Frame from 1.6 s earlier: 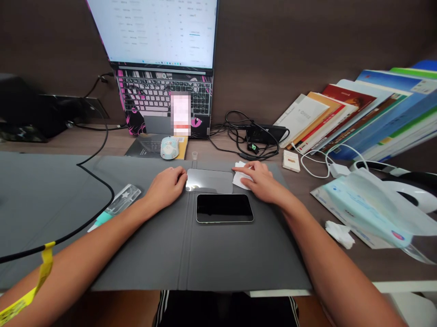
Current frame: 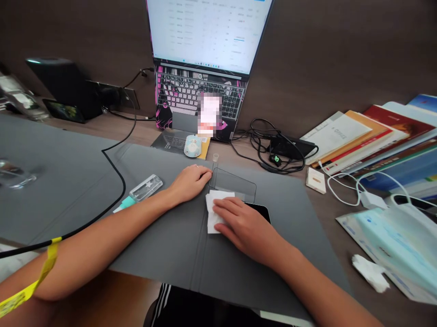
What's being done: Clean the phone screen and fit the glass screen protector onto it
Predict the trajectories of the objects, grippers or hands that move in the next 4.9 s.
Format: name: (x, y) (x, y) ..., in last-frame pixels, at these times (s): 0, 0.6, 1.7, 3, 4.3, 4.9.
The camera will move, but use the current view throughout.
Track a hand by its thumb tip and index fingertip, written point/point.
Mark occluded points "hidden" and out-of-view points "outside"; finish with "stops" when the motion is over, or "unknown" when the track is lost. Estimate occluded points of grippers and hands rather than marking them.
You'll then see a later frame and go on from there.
white cleaning wipe: (220, 211) (243, 234) (221, 214) (268, 222) stops
left hand: (210, 173)/(214, 176) (218, 182)/(222, 187) (206, 202)/(210, 199) (222, 230)/(231, 204) (226, 238)/(228, 205) (226, 237)/(240, 203)
right hand: (218, 225)/(212, 212) (234, 231)/(239, 235) (223, 211)/(221, 212) (230, 256)/(248, 208) (228, 245)/(246, 205) (236, 237)/(248, 204)

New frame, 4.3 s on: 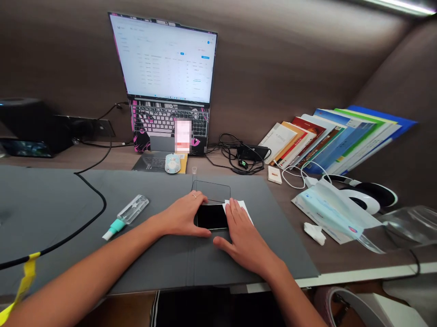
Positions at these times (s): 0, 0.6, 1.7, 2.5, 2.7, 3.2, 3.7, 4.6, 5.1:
white cleaning wipe: (238, 213) (239, 214) (231, 222) (227, 224) (225, 224) (224, 219) (226, 216) (235, 214) (231, 218)
left hand: (210, 233)/(209, 206) (211, 232)/(217, 202) (204, 231)/(213, 208) (204, 233)/(219, 208) (205, 233)/(221, 214) (204, 233)/(220, 217) (204, 233)/(219, 219) (206, 236)/(218, 218) (212, 246)/(226, 225)
right hand: (213, 239)/(223, 203) (219, 231)/(225, 202) (232, 220)/(230, 215) (220, 237)/(222, 225) (223, 232)/(221, 227) (225, 230)/(223, 232) (230, 218)/(229, 225) (249, 191)/(246, 194) (237, 202)/(233, 193)

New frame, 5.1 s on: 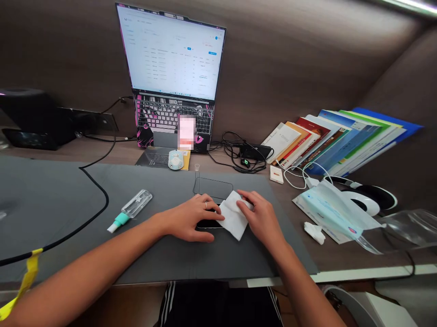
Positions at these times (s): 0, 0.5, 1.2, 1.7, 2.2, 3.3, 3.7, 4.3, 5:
white cleaning wipe: (234, 215) (224, 220) (220, 224) (219, 224) (223, 228) (217, 229) (211, 228) (213, 229) (208, 224)
left hand: (214, 242)/(228, 223) (215, 242)/(226, 225) (209, 212)/(216, 207) (200, 208)/(210, 211) (206, 210)/(215, 215) (215, 227)/(217, 221) (207, 213)/(212, 204) (205, 215)/(212, 204) (197, 195)/(205, 194)
right hand: (240, 200)/(235, 192) (235, 197)/(229, 191) (224, 224)/(219, 210) (222, 246)/(216, 220) (239, 216)/(233, 217) (224, 235)/(216, 221) (215, 248)/(210, 218) (230, 234)/(206, 221) (199, 256)/(203, 213)

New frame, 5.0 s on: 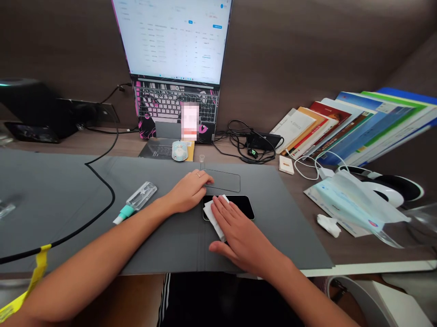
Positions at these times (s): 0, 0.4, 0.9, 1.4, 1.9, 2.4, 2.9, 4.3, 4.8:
white cleaning wipe: (216, 217) (210, 207) (211, 209) (246, 211) (233, 210) (207, 203) (206, 216) (209, 206) (209, 218)
right hand: (207, 249)/(210, 206) (194, 237)/(203, 194) (198, 239)/(207, 197) (236, 235)/(239, 196) (222, 245)/(226, 195) (194, 244)/(200, 194) (198, 262)/(199, 205) (197, 248)/(202, 194) (203, 270)/(204, 208)

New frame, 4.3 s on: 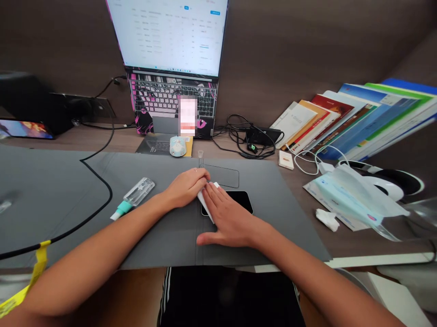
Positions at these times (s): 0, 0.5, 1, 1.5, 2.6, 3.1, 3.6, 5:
white cleaning wipe: (208, 201) (209, 213) (240, 209) (226, 202) (222, 214) (239, 199) (225, 201) (239, 200)
clear glass screen protector: (219, 175) (219, 175) (219, 175) (216, 174) (199, 173) (198, 172) (201, 171) (202, 170)
left hand: (206, 178)/(208, 182) (204, 178)/(207, 182) (205, 178)/(208, 183) (207, 177)/(209, 182) (206, 179)/(205, 188) (200, 184)/(204, 178) (205, 182)/(206, 162) (203, 174)/(208, 176)
right hand: (197, 243)/(201, 189) (202, 264)/(203, 203) (237, 248)/(233, 198) (218, 247)/(219, 190) (215, 258)/(217, 204) (228, 227)/(233, 186) (212, 238)/(219, 189) (227, 229)/(233, 189)

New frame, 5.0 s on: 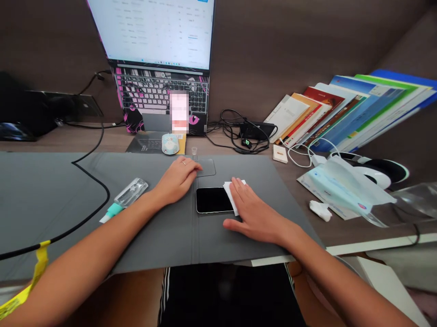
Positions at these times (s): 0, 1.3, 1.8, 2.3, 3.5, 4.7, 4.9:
white cleaning wipe: (234, 195) (225, 207) (214, 193) (195, 199) (199, 195) (198, 195) (196, 207)
right hand: (222, 225)/(228, 185) (214, 232)/(219, 194) (196, 220)/(210, 182) (172, 230)/(189, 184) (178, 226)/(195, 181) (179, 230)/(192, 181) (183, 238)/(192, 194)

